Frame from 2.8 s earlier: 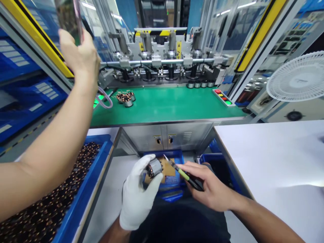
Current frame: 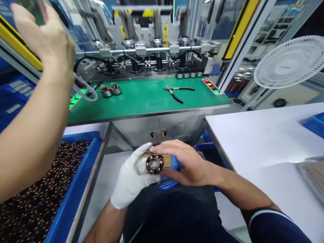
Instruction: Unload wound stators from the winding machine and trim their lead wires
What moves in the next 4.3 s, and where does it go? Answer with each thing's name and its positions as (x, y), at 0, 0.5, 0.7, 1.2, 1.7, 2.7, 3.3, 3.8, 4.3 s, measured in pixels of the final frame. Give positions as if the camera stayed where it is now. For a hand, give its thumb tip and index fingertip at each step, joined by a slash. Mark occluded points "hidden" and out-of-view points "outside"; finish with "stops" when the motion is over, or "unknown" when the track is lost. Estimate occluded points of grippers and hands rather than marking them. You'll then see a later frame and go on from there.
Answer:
copper-wound stator: (154, 164) (145, 160) (147, 160) (143, 154) (144, 165) (145, 168) (146, 170) (141, 176) (146, 177)
left hand: (162, 175)/(151, 145) (150, 166)/(143, 147) (158, 167)/(149, 147) (153, 164)/(149, 143) (155, 163)/(146, 148) (155, 166)/(147, 156) (154, 169)/(152, 160) (149, 172)/(150, 163) (159, 177)/(158, 169)
right hand: (164, 177)/(156, 157) (154, 174)/(157, 173) (155, 177)/(157, 174) (155, 183)/(160, 180) (158, 165)/(162, 171) (163, 170)/(165, 153) (154, 163)/(159, 168) (156, 166)/(156, 168) (157, 193)/(148, 172)

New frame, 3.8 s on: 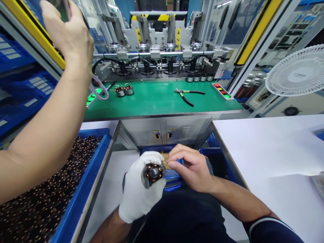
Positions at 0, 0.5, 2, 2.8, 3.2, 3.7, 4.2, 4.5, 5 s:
copper-wound stator: (154, 173) (160, 174) (162, 163) (164, 162) (160, 173) (157, 161) (160, 151) (168, 166) (162, 166)
left hand: (161, 171)/(162, 162) (171, 176)/(170, 168) (151, 161)/(162, 169) (162, 171)/(174, 166) (138, 148)/(157, 156) (134, 165)/(134, 147) (163, 161)/(152, 143) (163, 182)/(165, 161) (165, 175)/(157, 153)
right hand: (170, 165)/(169, 167) (171, 190)/(163, 170) (173, 166)/(173, 168) (172, 168)/(172, 169) (170, 168)/(170, 170) (170, 149)/(172, 156) (170, 147)/(171, 152) (168, 153)/(171, 158) (166, 160)/(168, 163)

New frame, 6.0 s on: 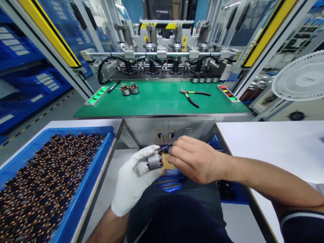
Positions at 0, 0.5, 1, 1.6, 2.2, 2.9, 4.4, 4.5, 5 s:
black and green wire cutters: (191, 96) (188, 95) (181, 171) (170, 180) (172, 180) (171, 176) (181, 95) (181, 96) (187, 95)
copper-wound stator: (154, 161) (138, 164) (139, 159) (143, 162) (147, 162) (147, 162) hidden hidden hidden
copper-wound stator: (125, 90) (125, 90) (125, 90) (125, 90) (125, 90) (125, 90) (123, 89) (123, 89) (146, 140)
left hand: (161, 168)/(154, 149) (144, 168)/(135, 159) (143, 164)/(135, 154) (147, 167)/(141, 158) (151, 168)/(144, 152) (150, 166)/(148, 152) (126, 95)/(124, 88) (126, 94)/(124, 89) (149, 145)/(149, 138)
right hand: (172, 167)/(174, 167) (182, 101)/(188, 95) (189, 181)/(173, 160) (178, 195)/(158, 174) (184, 201)/(160, 174) (183, 189)/(161, 170) (181, 100)/(181, 96) (181, 100)/(181, 96) (170, 128)/(168, 129)

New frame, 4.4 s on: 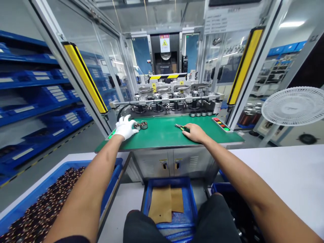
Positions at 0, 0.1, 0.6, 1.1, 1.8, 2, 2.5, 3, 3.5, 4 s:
copper-wound stator: (137, 126) (137, 126) (155, 171) (170, 181) (164, 184) (166, 184) (168, 192) (170, 196) (172, 199) (168, 197)
left hand: (138, 130)/(137, 125) (139, 129)/(137, 125) (157, 176)/(157, 169) (166, 190)/(171, 182) (167, 188)/(162, 181) (172, 196)/(164, 182) (170, 198)/(161, 178) (171, 198)/(162, 178) (175, 202)/(168, 182) (174, 199)/(170, 184)
right hand: (183, 132)/(183, 128) (183, 132)/(183, 128) (174, 159)/(172, 160) (171, 205)/(171, 194) (180, 224)/(182, 220) (173, 227)/(178, 222) (179, 200)/(179, 202) (182, 181)/(181, 190) (182, 182)/(183, 187) (177, 193)/(180, 198)

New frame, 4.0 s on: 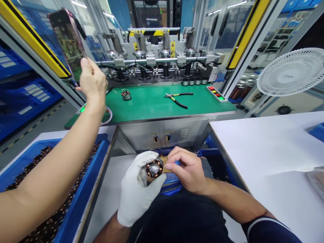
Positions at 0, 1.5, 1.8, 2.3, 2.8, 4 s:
copper-wound stator: (154, 169) (159, 177) (154, 172) (160, 168) (164, 165) (162, 162)
left hand: (162, 169)/(157, 156) (135, 75)/(135, 79) (167, 165)/(162, 160) (166, 169)/(154, 148) (160, 174)/(156, 159) (143, 155)/(145, 149)
right hand: (164, 164)/(168, 168) (164, 190)/(165, 187) (169, 178)/(162, 178) (171, 163)/(171, 169) (172, 156)/(173, 162) (167, 154)/(167, 158)

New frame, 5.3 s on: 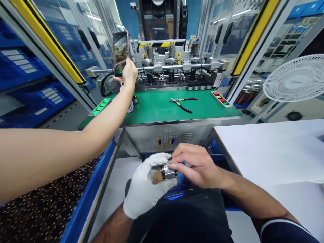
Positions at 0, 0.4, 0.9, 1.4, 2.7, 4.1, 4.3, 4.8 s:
black and green wire cutters: (181, 103) (181, 103) (181, 109) (196, 148) (189, 179) (231, 102) (231, 103) (232, 110)
copper-wound stator: (169, 171) (160, 165) (152, 162) (152, 163) (163, 160) hidden (157, 163) (150, 165)
left hand: (173, 176)/(168, 157) (163, 173)/(159, 161) (154, 166)/(151, 158) (153, 164)/(149, 155) (164, 163)/(162, 154) unknown
right hand: (170, 166)/(169, 169) (170, 112)/(171, 101) (179, 121)/(181, 109) (200, 155)/(190, 139) (193, 194)/(178, 167) (231, 112)/(225, 104) (231, 113)/(225, 104) (228, 122)/(222, 113)

